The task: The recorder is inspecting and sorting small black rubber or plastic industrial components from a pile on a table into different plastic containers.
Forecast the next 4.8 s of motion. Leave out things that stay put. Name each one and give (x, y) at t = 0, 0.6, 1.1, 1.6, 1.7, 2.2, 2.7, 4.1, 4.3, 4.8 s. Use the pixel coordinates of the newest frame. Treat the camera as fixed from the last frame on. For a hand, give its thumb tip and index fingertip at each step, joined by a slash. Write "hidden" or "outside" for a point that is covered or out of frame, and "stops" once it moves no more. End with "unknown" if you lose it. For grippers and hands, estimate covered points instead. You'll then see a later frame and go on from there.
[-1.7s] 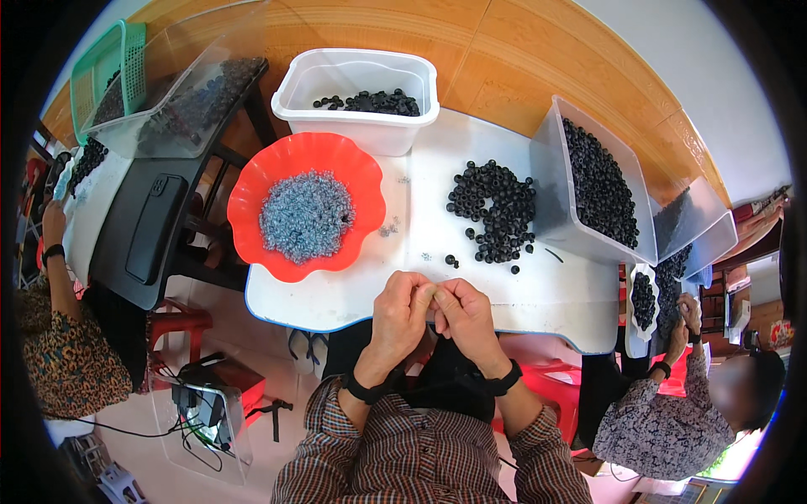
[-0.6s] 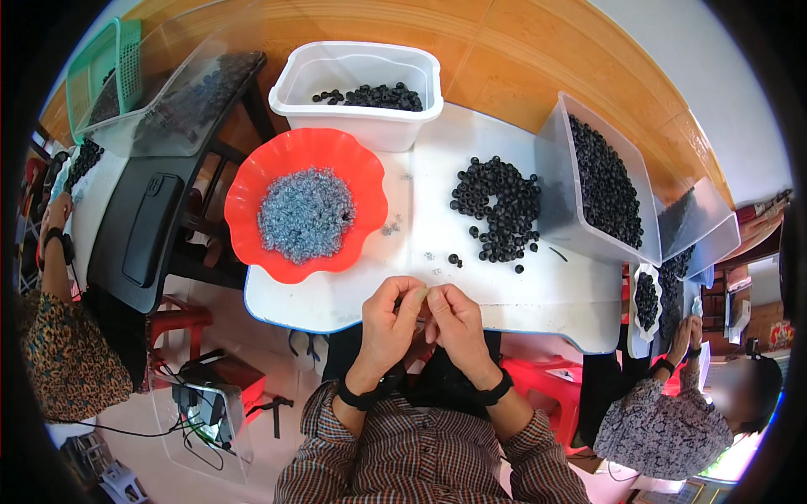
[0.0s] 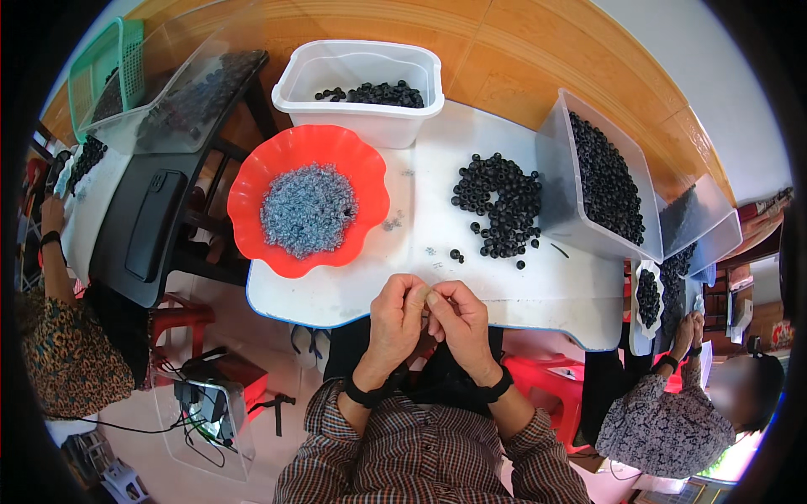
black round plastic cap: hidden hidden hidden hidden hidden (390, 288) hidden (429, 287) (433, 294) (441, 299)
small metal spring: hidden hidden hidden (440, 282) (439, 283) (447, 282) (463, 290) (455, 301) stops
left hand: (423, 287)/(422, 287) (428, 293)/(430, 291) (428, 287)/(424, 286) (414, 274)/(411, 271) (409, 272)/(407, 267) (374, 267)/(398, 270) (424, 293)/(426, 273) (418, 287)/(431, 276) (424, 293)/(435, 280) (436, 307)/(440, 284)
right hand: (434, 296)/(427, 297) (445, 288)/(435, 300) (440, 292)/(435, 296) (445, 289)/(448, 285) (446, 288)/(448, 285) (450, 287)/(451, 283) (466, 294)/(467, 292) (461, 306)/(461, 302) stops

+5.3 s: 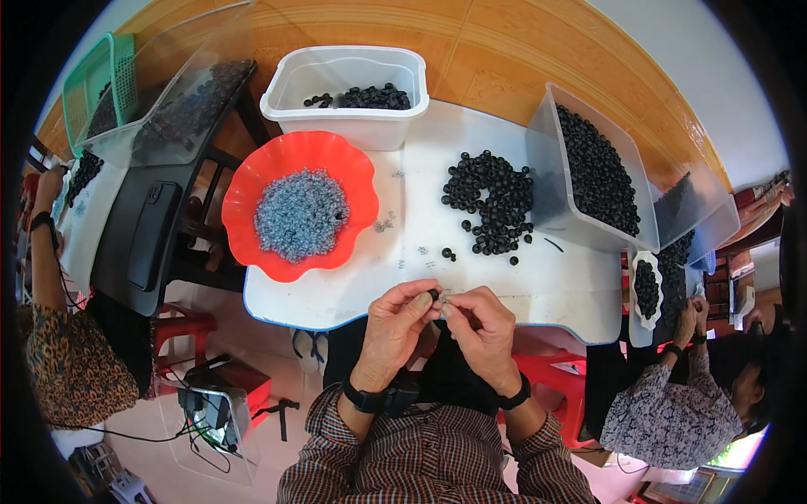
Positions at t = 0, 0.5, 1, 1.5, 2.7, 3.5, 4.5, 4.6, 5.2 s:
small black plastic plunger: (453, 257) (453, 257) (453, 257) (453, 257) (465, 269) (457, 289) (454, 281) stops
left hand: (423, 297)/(431, 282) (427, 301)/(433, 288) (430, 307)/(437, 297) (426, 304)/(435, 291) (419, 298)/(427, 285) (439, 302)/(450, 287) (434, 299)/(446, 279) stops
right hand: (449, 308)/(449, 300) (447, 308)/(448, 300) (445, 313)/(449, 309) (443, 306)/(444, 305) (470, 273)/(470, 265) (457, 294)/(459, 286) (455, 290)/(462, 271) (453, 289)/(460, 271) (461, 287)/(455, 269)

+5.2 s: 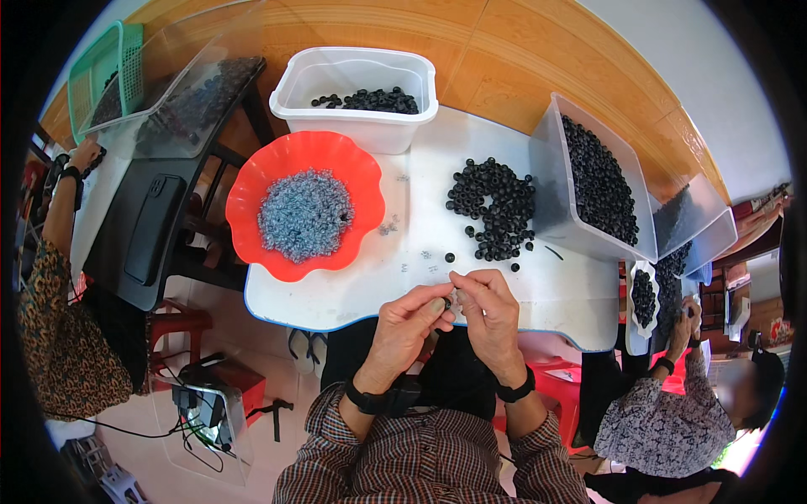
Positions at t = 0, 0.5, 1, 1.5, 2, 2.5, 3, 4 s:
black round plastic cap: (446, 304) (447, 303) (439, 297) (441, 299) (441, 300) (442, 306) (438, 297) (430, 276)
left hand: (438, 304)/(449, 285) (437, 303)/(449, 287) (424, 296)/(440, 285) (425, 297)/(438, 285) (428, 298)/(439, 287) (434, 298)/(441, 294) (435, 297)/(439, 294) (415, 271)/(432, 263)
right hand: (462, 292)/(457, 274) (459, 294)/(464, 278) (453, 303)/(458, 290) (451, 304)/(455, 291) (455, 304)/(456, 292) (450, 309)/(451, 289) (450, 312)/(452, 284) (459, 302)/(460, 282)

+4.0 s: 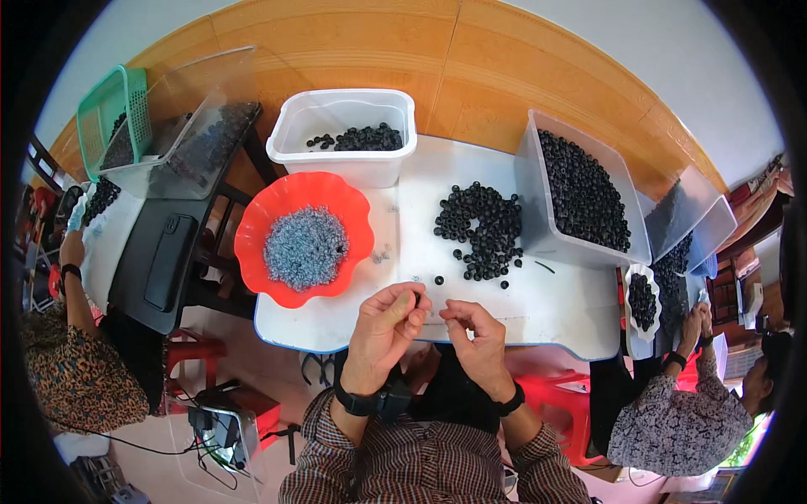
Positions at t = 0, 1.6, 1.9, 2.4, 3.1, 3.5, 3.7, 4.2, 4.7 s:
black round plastic cap: (439, 280) hidden hidden (407, 302) (402, 301) (412, 306) (415, 307) (424, 311) (434, 315)
left hand: (403, 293)/(419, 285) (431, 287)/(431, 282) (440, 297)/(439, 284) (410, 308)/(409, 301) (389, 298)/(403, 292) (402, 303)/(414, 296) (407, 306)/(417, 298) (414, 312)/(423, 305) (424, 313)/(434, 307)
right hand: (451, 320)/(451, 302) (455, 310)/(453, 298) (456, 306)/(456, 294) (450, 305)/(451, 295) (435, 301)/(437, 294) (427, 311)/(426, 306) (430, 313)/(429, 308) (433, 319)/(435, 312) (442, 322)/(445, 315)

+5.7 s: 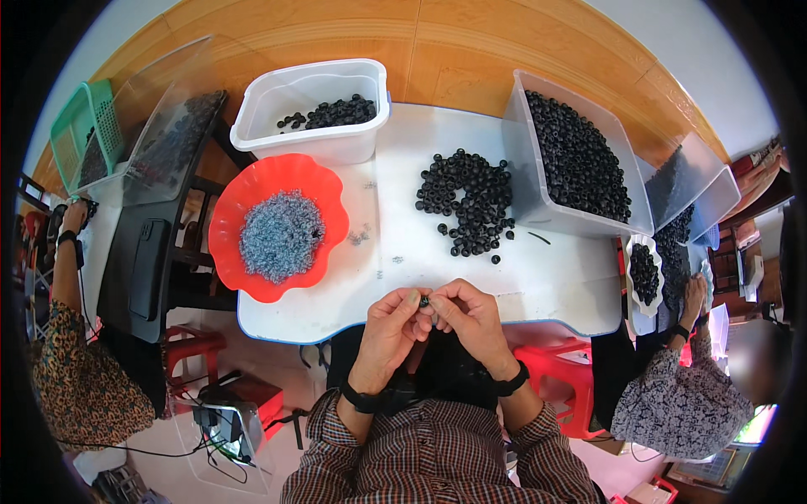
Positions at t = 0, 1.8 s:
right hand: (436, 300)/(434, 300) (505, 242)/(496, 234)

